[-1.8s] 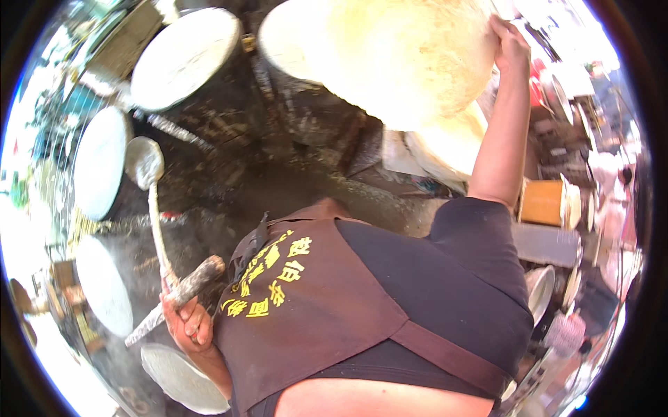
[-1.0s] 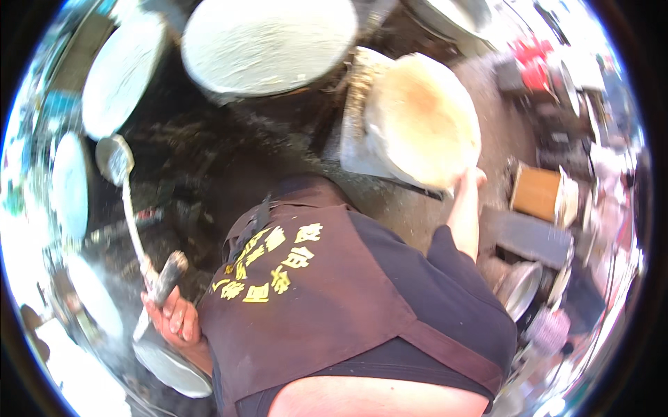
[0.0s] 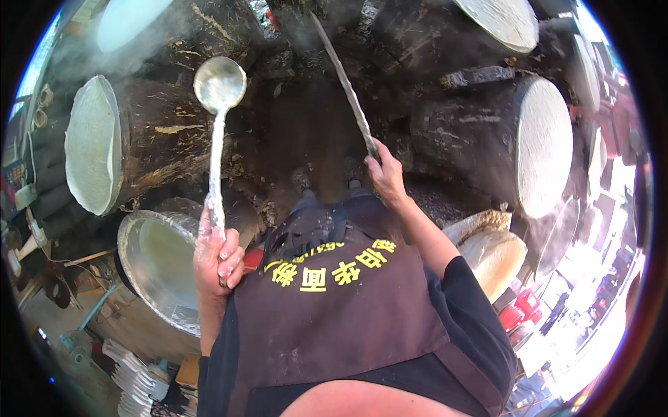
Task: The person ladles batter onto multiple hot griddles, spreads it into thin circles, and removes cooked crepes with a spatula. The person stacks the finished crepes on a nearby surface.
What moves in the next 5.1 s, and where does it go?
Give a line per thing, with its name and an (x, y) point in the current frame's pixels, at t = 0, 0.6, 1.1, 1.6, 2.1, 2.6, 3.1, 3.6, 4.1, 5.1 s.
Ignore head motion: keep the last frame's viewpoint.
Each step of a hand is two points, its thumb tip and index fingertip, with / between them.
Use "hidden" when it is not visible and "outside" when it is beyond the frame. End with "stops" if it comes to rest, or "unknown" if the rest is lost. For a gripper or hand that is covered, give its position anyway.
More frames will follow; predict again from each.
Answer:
long-handled metal ladle: (217, 146) (258, 158) (254, 154) (231, 124) (176, 31) hidden hidden hidden hidden hidden
batter-crusted wooden spatula stick: (348, 92) (333, 78) (326, 71) (274, 68) (75, 219) (33, 99) hidden hidden hidden hidden
left hand: (215, 229)/(212, 200) (251, 226)/(252, 209) (244, 223)/(245, 204) (214, 215)/(227, 186) (119, 159)/(156, 125) (43, 68)/(68, 42) unknown
right hand: (368, 156)/(369, 136) (348, 112)/(348, 94) (345, 107)/(344, 90) (334, 157)/(331, 131) (180, 185)/(130, 164) outside unknown

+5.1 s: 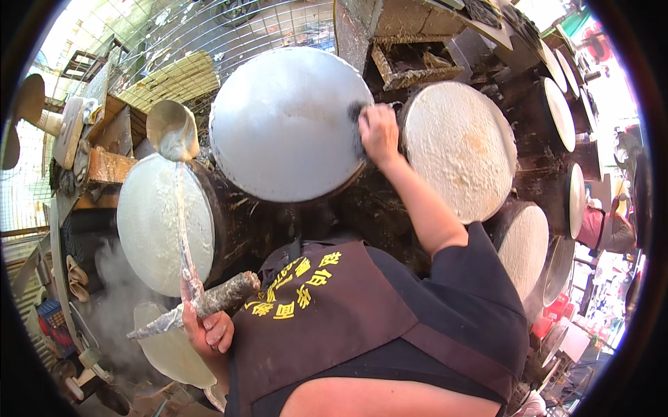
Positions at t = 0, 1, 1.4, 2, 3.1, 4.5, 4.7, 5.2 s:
long-handled metal ladle: (181, 198) (174, 195) (170, 205) (182, 217) (171, 215) (178, 215) (154, 226) (159, 236)
batter-crusted wooden spatula stick: (196, 309) (201, 300) (198, 311) (201, 315) (200, 329) (206, 326) (195, 334) (192, 350)
dark scouring pad: (361, 125) (354, 79) (328, 58) (203, 154) (298, 177) (252, 77) (209, 167) (333, 135)
left hand: (182, 303)/(182, 275) (183, 296)/(186, 271) (187, 303)/(184, 278) (198, 304)/(198, 278) (179, 319)/(202, 322) (182, 317)/(199, 293) (172, 330)/(195, 326) (163, 341)/(180, 335)
right hand: (357, 119)/(360, 114) (350, 68)/(351, 68) (320, 49)/(321, 48) (218, 140)/(217, 145) (310, 161)/(308, 160) (258, 66)/(257, 64) (227, 176)/(223, 173) (334, 124)/(334, 124)

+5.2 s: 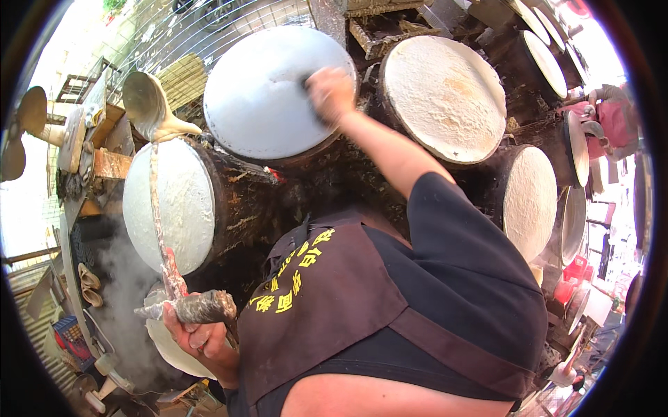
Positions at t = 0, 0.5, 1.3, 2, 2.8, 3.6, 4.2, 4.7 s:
long-handled metal ladle: (155, 188) (274, 100) (283, 87) (295, 158) (299, 138) (340, 215) (496, 279) (508, 300)
batter-crusted wooden spatula stick: (186, 309) (244, 209) (259, 193) (266, 265) (288, 267) (287, 326) (407, 372) (441, 388)
dark scouring pad: (315, 92) (392, 32) outside hidden hidden hidden hidden hidden
large thin round crepe: (444, 99) (444, 99) (444, 99) (444, 99) (465, 56) (456, 232) (535, 302) (501, 285)
left hand: (156, 300)/(173, 290) (243, 204)/(250, 173) (280, 180)/(266, 154) (252, 257)/(269, 234) (259, 258)/(292, 281) (270, 317)/(300, 312) (410, 373)/(430, 347) (439, 387)/(449, 391)
right hand: (317, 87)/(317, 88) (388, 29)/(390, 26) (451, 37)/(448, 27) (459, 167)/(463, 141) (516, 90)/(517, 83) (486, 251)/(484, 244) (540, 342)/(545, 338) (503, 326)/(505, 325)

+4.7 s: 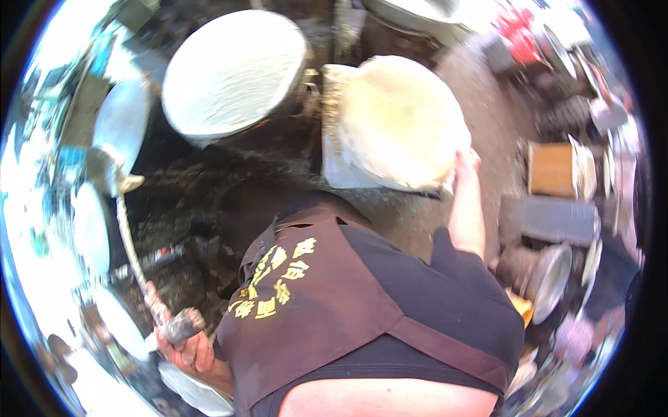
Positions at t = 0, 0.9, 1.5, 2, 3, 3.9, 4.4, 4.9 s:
long-handled metal ladle: (124, 224) (217, 401) (274, 393) (286, 387) (276, 394) (262, 374) (270, 371) (279, 367)
batter-crusted wooden spatula stick: (175, 330) (230, 414) (267, 394) (303, 374) (296, 390) hidden hidden (301, 375)
large thin round crepe: (402, 122) hidden hidden hidden hidden hidden (384, 118) hidden
large thin round crepe: (196, 390) (196, 390) (196, 390) (196, 390) (171, 381) (323, 118) (383, 115) (349, 160)
left hand: (152, 327)/(170, 332) (254, 401)/(247, 395) (296, 393)/(286, 384) (300, 382)/(297, 373) (289, 394)/(287, 388) (265, 385)/(272, 381) (259, 379)/(268, 378) (284, 371)/(290, 371)
right hand: (459, 150)/(462, 147) (234, 370)/(217, 382) (258, 364)/(258, 370) (210, 359)/(212, 367) (176, 354)/(174, 355) (419, 86)/(419, 86) (444, 129)/(442, 126) (239, 190)/(225, 180)

